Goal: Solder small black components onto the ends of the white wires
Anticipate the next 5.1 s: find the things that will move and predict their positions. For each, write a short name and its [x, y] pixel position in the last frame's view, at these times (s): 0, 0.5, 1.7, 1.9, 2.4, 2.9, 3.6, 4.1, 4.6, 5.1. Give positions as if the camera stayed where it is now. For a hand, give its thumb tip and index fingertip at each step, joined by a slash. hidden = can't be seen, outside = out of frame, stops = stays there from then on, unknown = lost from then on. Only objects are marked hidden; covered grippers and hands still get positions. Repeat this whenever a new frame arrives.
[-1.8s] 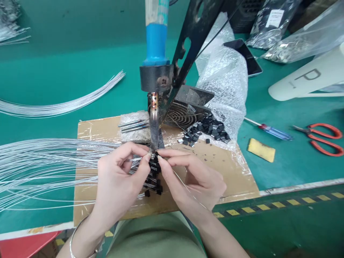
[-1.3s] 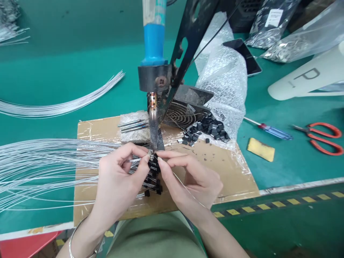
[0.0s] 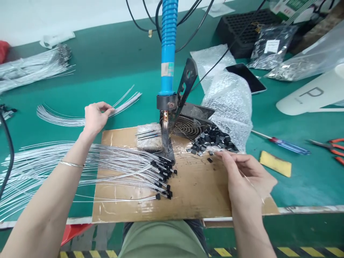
thin solder wire: [246, 179] [244, 180] [211, 216] [201, 213] [202, 206] [198, 204] [207, 172] [195, 187] [196, 185] [192, 185]
few white wires: [102, 113] [100, 105] [93, 166] [90, 174] [95, 177] [95, 176] [108, 173] [110, 170] stops
left hand: [114, 109]/[112, 110] [108, 106]/[105, 106] [122, 189]/[121, 198] [134, 189]/[134, 198] [143, 188]/[141, 197] [149, 190]/[144, 199] [161, 178]/[159, 186] [162, 176]/[161, 182] [162, 179]/[160, 185] [163, 177]/[162, 185]
right hand: [223, 152]/[226, 160] [221, 153]/[223, 160] [179, 203]/[186, 219] [172, 201]/[179, 218] [172, 196]/[175, 206] [168, 195]/[175, 207] [217, 163]/[190, 167] [169, 175]/[165, 178] [173, 174]/[170, 178] [169, 179]/[165, 177]

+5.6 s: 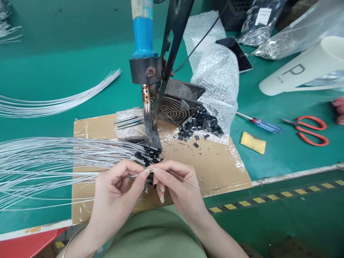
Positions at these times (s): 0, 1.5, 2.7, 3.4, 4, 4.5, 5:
left hand: [147, 171]/[148, 180] [146, 172]/[145, 180] [146, 171]/[147, 180] [143, 168]/[144, 173] stops
right hand: [154, 172]/[150, 172] [158, 168]/[151, 169] [156, 171]/[152, 174] [157, 167]/[150, 167] [154, 169]/[153, 172] [154, 173]/[156, 177] [156, 170]/[155, 173]

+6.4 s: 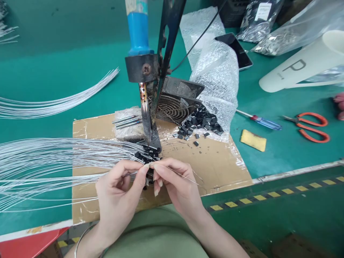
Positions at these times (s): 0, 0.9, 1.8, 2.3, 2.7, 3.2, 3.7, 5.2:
thin solder wire: [179, 174] [214, 158] [199, 168] [181, 173] [180, 173] [173, 167] [183, 174] [183, 168]
few white wires: [78, 176] [77, 179] [78, 174] [79, 175] [79, 175] [80, 170] [80, 160] [78, 153]
small black component: [196, 143] [195, 143] [172, 154] [149, 162] [149, 163] [148, 156] [146, 147] [145, 141]
left hand: [144, 167]/[145, 173] [141, 164]/[140, 164] [139, 164]/[141, 169] [145, 167]/[147, 174] [144, 167]/[147, 173] [147, 161]/[147, 166] [145, 154]/[145, 157] [143, 148]/[146, 150]
right hand: [155, 166]/[152, 170] [195, 142]/[197, 142] [172, 154]/[171, 153] [151, 162]/[148, 162] [151, 162]/[148, 162] [174, 158]/[161, 144] [164, 158]/[169, 168] [161, 153]/[169, 164]

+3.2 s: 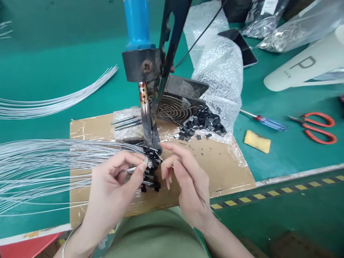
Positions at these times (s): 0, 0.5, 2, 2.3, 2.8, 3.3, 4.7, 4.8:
thin solder wire: [175, 172] [186, 180] [185, 173] stops
few white wires: [75, 176] [75, 165] [73, 158] [72, 158] [72, 158] [71, 158] stops
small black component: [149, 162] [147, 152] [145, 147] stops
left hand: [147, 164]/[147, 170] [145, 157]/[145, 161] [143, 151]/[146, 154] stops
right hand: [175, 162]/[161, 146] [165, 162]/[170, 173] [162, 157]/[170, 169] [161, 157]/[170, 168] [160, 156]/[168, 168] stops

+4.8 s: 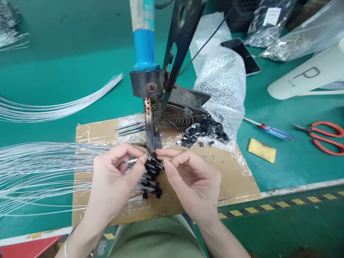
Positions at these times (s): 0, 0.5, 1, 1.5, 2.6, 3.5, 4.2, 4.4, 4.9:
thin solder wire: [187, 183] [186, 183] [185, 186] [183, 188] [182, 191] [181, 191] [216, 179] [228, 177] [234, 177]
few white wires: [77, 165] [77, 165] [76, 166] [77, 166] [76, 166] [76, 166] [74, 169] [72, 169] hidden
left hand: [147, 158]/[147, 161] [145, 159]/[147, 163] [146, 159]/[148, 162] [145, 159]/[148, 164] [144, 160]/[149, 164] [144, 160]/[149, 165] [140, 162]/[142, 168] [137, 163]/[141, 163] [93, 108]/[89, 105]
right hand: [164, 162]/[169, 174] [164, 161]/[168, 173] [162, 164]/[166, 175] [161, 165]/[163, 174] [160, 167]/[161, 174] [159, 167]/[159, 172] [195, 150]/[195, 159] [207, 146]/[209, 154] [215, 149]/[215, 158]

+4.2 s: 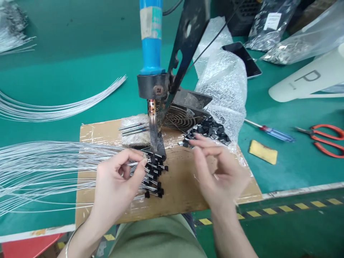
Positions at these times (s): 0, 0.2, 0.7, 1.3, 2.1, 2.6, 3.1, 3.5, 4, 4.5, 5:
thin solder wire: [218, 179] [230, 178] [235, 178] [237, 177] [237, 177] [253, 201] [187, 212] [184, 208] [184, 196] [189, 193] [186, 189]
few white wires: hidden hidden hidden [83, 103] [79, 103] [44, 149] [65, 168] [51, 180] [83, 179] stops
left hand: [143, 162]/[145, 167] [140, 162]/[144, 162] [97, 109]/[94, 105] [94, 98]/[90, 95] [90, 97]/[86, 98] [71, 144]/[65, 150] [110, 189]/[108, 199] [113, 196]/[112, 197] [150, 186]/[148, 197] [149, 178]/[149, 185] [148, 179]/[151, 185]
right hand: [196, 151]/[196, 160] [209, 147]/[210, 155] [216, 150]/[217, 159] [214, 149]/[216, 157] [215, 149]/[214, 156] [231, 160]/[219, 169] [151, 196]/[158, 207] [155, 194]/[159, 208] [164, 181]/[162, 193] [163, 176]/[153, 179] [161, 177]/[154, 177]

